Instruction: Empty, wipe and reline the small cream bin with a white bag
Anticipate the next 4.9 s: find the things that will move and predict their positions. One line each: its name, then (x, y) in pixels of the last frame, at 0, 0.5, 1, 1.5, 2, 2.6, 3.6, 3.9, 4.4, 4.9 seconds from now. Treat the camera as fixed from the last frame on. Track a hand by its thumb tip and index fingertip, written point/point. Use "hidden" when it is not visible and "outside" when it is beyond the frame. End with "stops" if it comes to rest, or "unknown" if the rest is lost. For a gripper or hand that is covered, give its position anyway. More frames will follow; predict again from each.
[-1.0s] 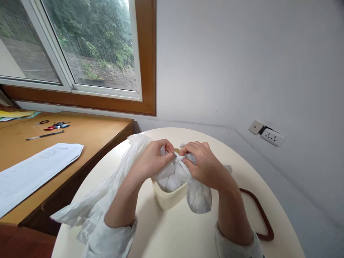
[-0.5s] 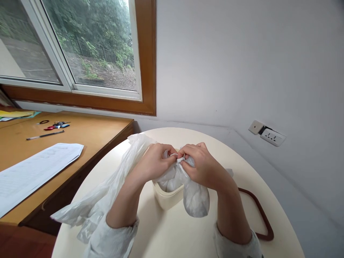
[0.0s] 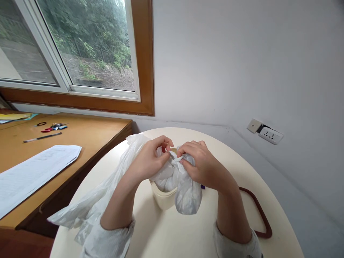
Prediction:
white plastic bag: (178, 180) (176, 179) (174, 177) (170, 174) (171, 175) (171, 175) (170, 180) (169, 177) (171, 176) (166, 173)
left hand: (170, 153)/(175, 150) (170, 154)/(171, 157) (173, 154)/(175, 150) (172, 149)/(171, 154) (172, 154)/(170, 158) (170, 152)/(163, 157) (172, 150)/(169, 155) (168, 147)/(163, 151) (173, 157)/(179, 161) (169, 154)/(170, 157)
right hand: (186, 160)/(180, 162) (184, 160)/(178, 161) (185, 159)/(178, 162) (186, 161)/(180, 163) (185, 160)/(179, 163) (186, 161)/(182, 161) (183, 167)/(181, 166) (182, 167)/(182, 167) (179, 157)/(174, 156) (178, 157)/(173, 159)

